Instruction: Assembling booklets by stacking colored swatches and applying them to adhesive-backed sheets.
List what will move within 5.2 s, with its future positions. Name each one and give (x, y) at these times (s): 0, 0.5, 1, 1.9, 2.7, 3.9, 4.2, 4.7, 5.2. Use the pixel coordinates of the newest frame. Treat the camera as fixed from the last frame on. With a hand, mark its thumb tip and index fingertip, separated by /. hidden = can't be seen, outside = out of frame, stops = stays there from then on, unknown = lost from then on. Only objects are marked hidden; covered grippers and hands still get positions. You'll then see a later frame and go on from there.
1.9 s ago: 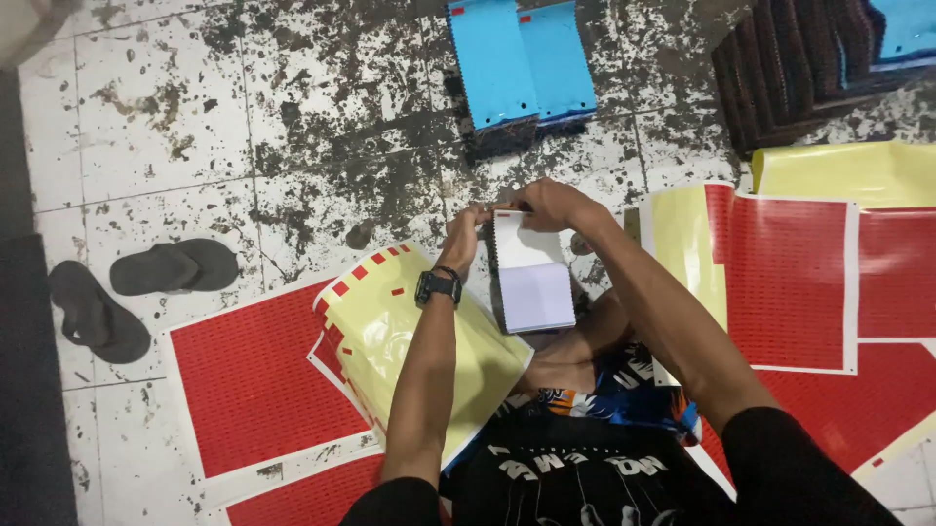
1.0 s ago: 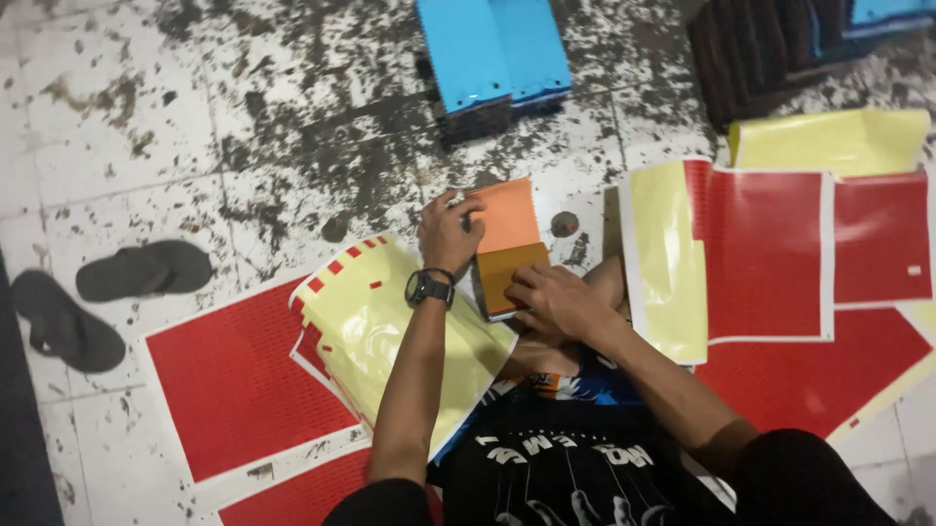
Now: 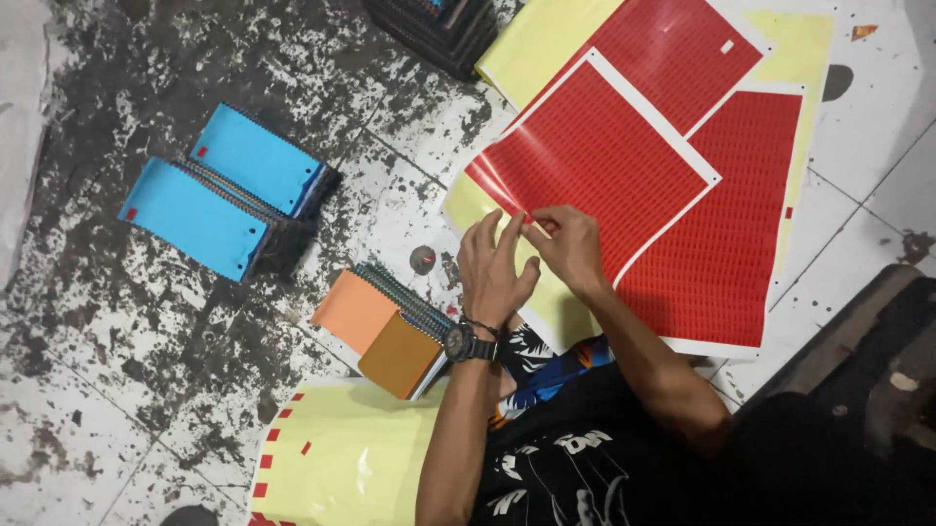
left hand: (534, 261)/(520, 214) (529, 242)/(519, 217) (521, 241)/(509, 201) (522, 239)/(484, 191) (500, 217)/(456, 178) (511, 227)/(471, 182) (500, 235)/(458, 181) (433, 214)/(421, 201) (498, 233)/(454, 197)
right hand: (525, 233)/(531, 216) (527, 238)/(529, 219) (519, 226)/(525, 210) (514, 218)/(516, 205) (515, 212)/(519, 197) (506, 213)/(506, 207) (528, 189)/(522, 192) (463, 254)/(474, 217) (498, 205)/(505, 189)

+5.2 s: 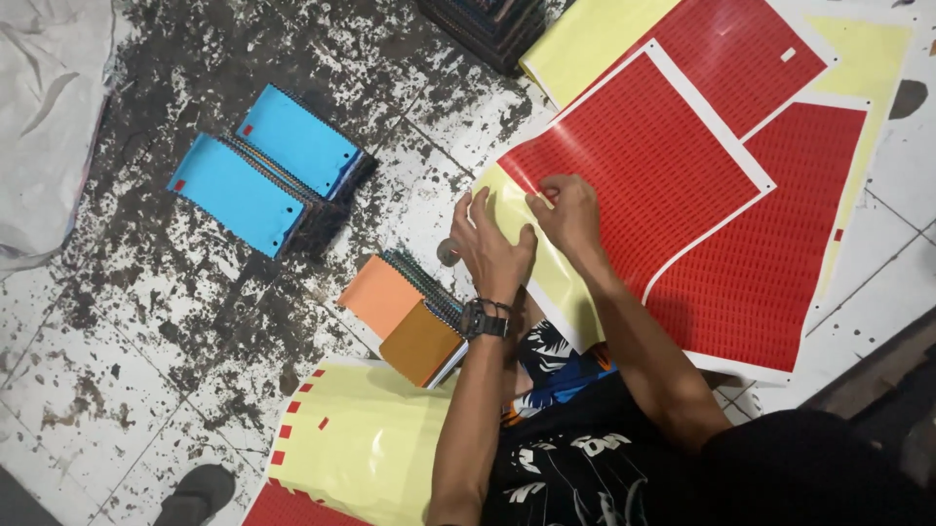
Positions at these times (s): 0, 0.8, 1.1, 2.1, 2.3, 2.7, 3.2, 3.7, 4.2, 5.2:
multicolored fabric swatch booklet: (405, 319) (405, 319) (405, 319) (405, 319) (405, 319) (418, 319) (426, 312) (423, 313) (411, 320) (421, 316)
left hand: (528, 232)/(488, 192) (492, 207)/(461, 181) (434, 213)/(416, 198) (309, 344)/(337, 327) (335, 335)/(324, 324) (369, 312)/(364, 306) (370, 311)/(366, 306) (367, 318)/(357, 304) (357, 325)/(338, 308) (354, 325)/(324, 307)
right hand: (530, 204)/(539, 188) (521, 234)/(528, 224) (474, 280)/(483, 273) (349, 323)/(347, 321) (346, 297)/(352, 295) (350, 304)/(359, 301) (371, 290)/(377, 286) (376, 286)/(374, 268) (357, 293)/(355, 288) (371, 291)/(370, 288)

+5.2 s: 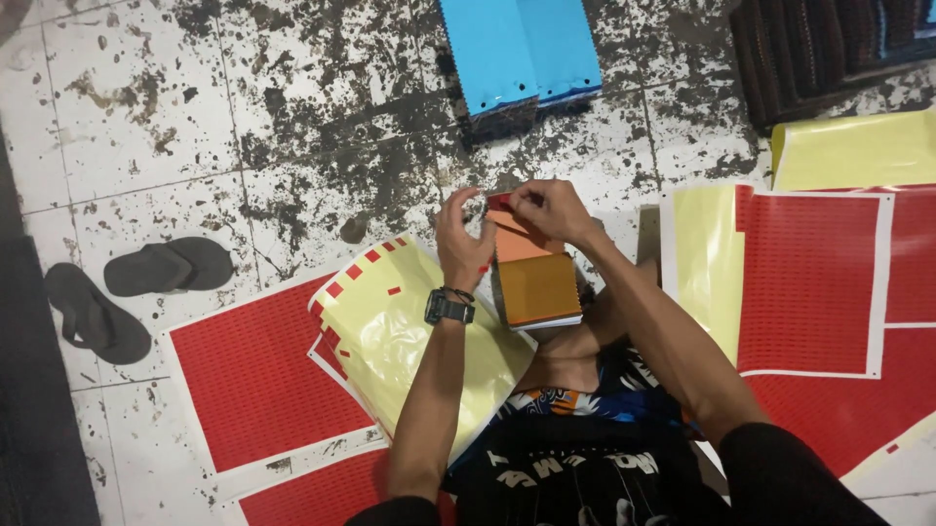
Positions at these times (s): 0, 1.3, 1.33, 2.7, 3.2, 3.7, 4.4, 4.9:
left hand: (484, 223)/(476, 189) (488, 223)/(495, 207) (486, 223)/(492, 205) (493, 224)/(492, 216) (492, 228)/(493, 208) (478, 223)/(483, 195) (479, 226)/(478, 194) (491, 227)/(493, 218)
right hand: (511, 206)/(510, 204) (512, 201)/(512, 189) (512, 201)/(514, 192) (503, 206)/(507, 210) (502, 205)/(511, 206) (507, 203)/(514, 203) (510, 233)/(508, 234) (508, 214)/(511, 215)

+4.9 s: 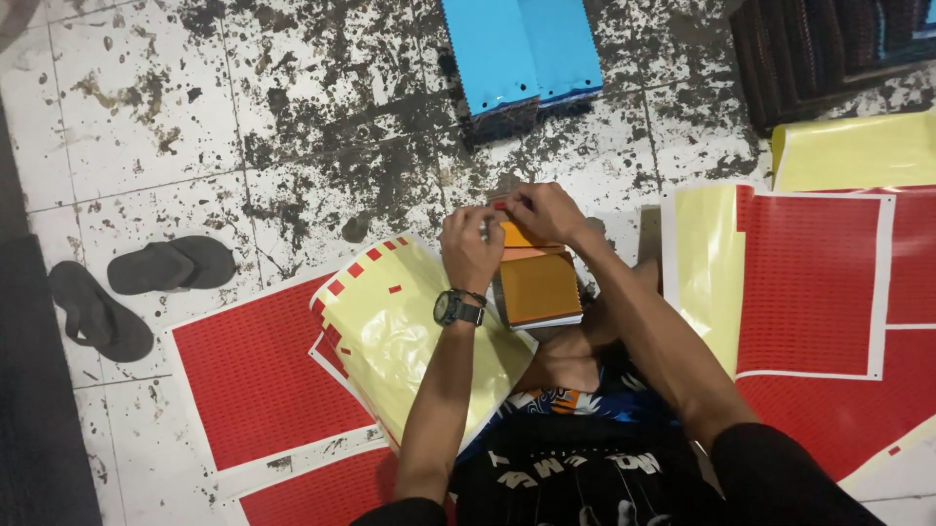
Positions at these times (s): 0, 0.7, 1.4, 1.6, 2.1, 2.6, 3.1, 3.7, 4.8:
left hand: (492, 224)/(494, 215) (496, 224)/(498, 212) (491, 226)/(491, 203) (478, 218)/(478, 200) (492, 188)/(488, 181) (494, 222)/(487, 210) (495, 223)/(492, 210) (493, 226)/(493, 209) (468, 193)/(469, 184)
right hand: (509, 212)/(511, 213) (506, 206)/(511, 211) (506, 200)/(512, 197) (508, 207)/(511, 202) (509, 240)/(506, 240) (506, 209)/(509, 208) (505, 209)/(508, 213) (509, 198)/(512, 192) (505, 246)/(502, 245)

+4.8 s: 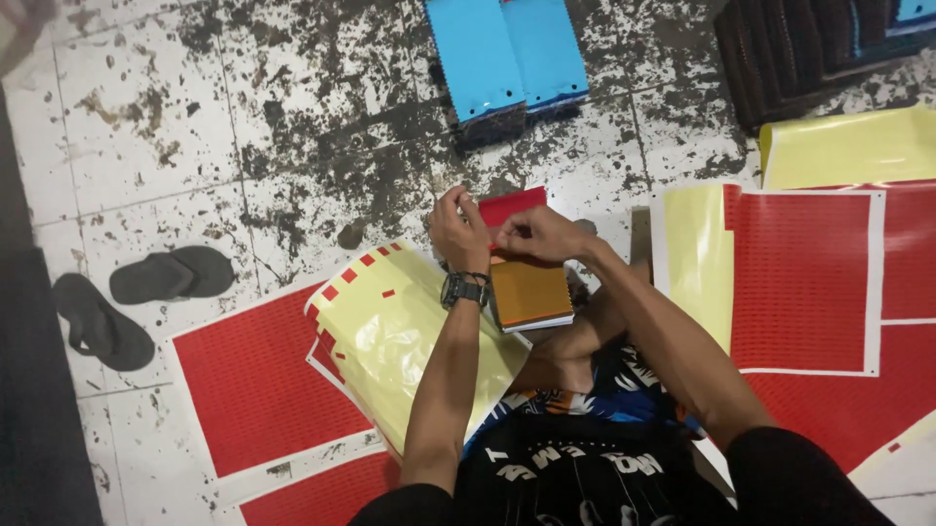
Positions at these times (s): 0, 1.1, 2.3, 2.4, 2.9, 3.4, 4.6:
multicolored fabric swatch booklet: (524, 263) (527, 263) (523, 267) (526, 265) (524, 263) (520, 263) (559, 257)
left hand: (461, 196)/(462, 187) (490, 232)/(492, 212) (478, 213)/(495, 211) (475, 213)/(488, 224) (467, 209)/(484, 218) (503, 234)/(500, 219) (641, 242)/(638, 220)
right hand: (499, 248)/(496, 247) (499, 206)/(504, 191) (525, 257)/(510, 221) (516, 243)/(505, 207) (525, 224)/(515, 208) (540, 322)/(535, 303) (699, 230)/(713, 226)

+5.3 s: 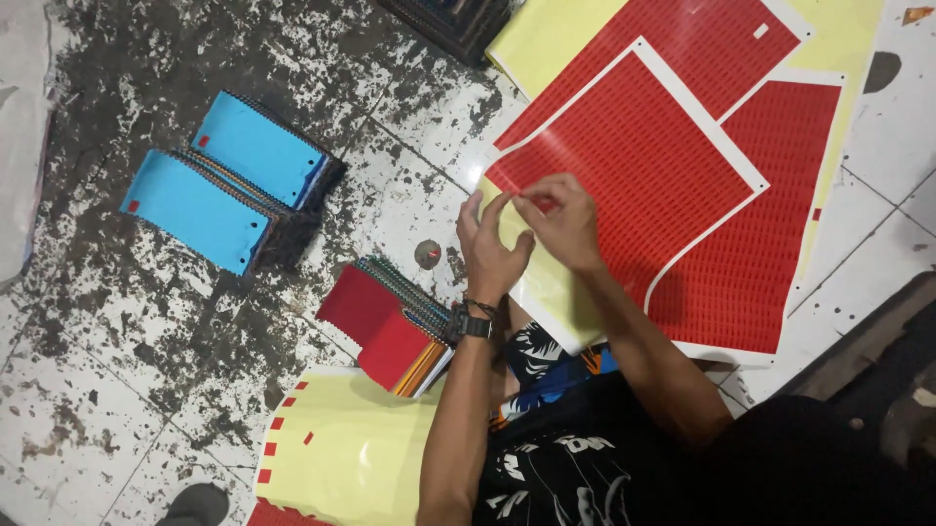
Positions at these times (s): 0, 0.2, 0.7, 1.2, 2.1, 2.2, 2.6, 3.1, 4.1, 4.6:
partly peeled red sticker sheet: (620, 187) (613, 174) (611, 175) (613, 185) (598, 243) (599, 236) (603, 226) stops
left hand: (533, 235)/(510, 194) (517, 208)/(512, 203) (521, 207)/(512, 204) (493, 216)/(487, 211) (530, 277)/(529, 280) (541, 284)/(539, 287) (504, 263)/(502, 260) (508, 239)/(474, 221) (486, 232)/(427, 217) (504, 244)/(457, 203)
right hand: (517, 203)/(523, 192) (524, 228)/(519, 202) (540, 217)/(535, 190) (522, 239)/(517, 199) (506, 224)/(518, 210) (506, 227)/(518, 209) (514, 227)/(520, 225) (518, 234)/(520, 207) (506, 228)/(516, 205) (503, 223)/(503, 222)

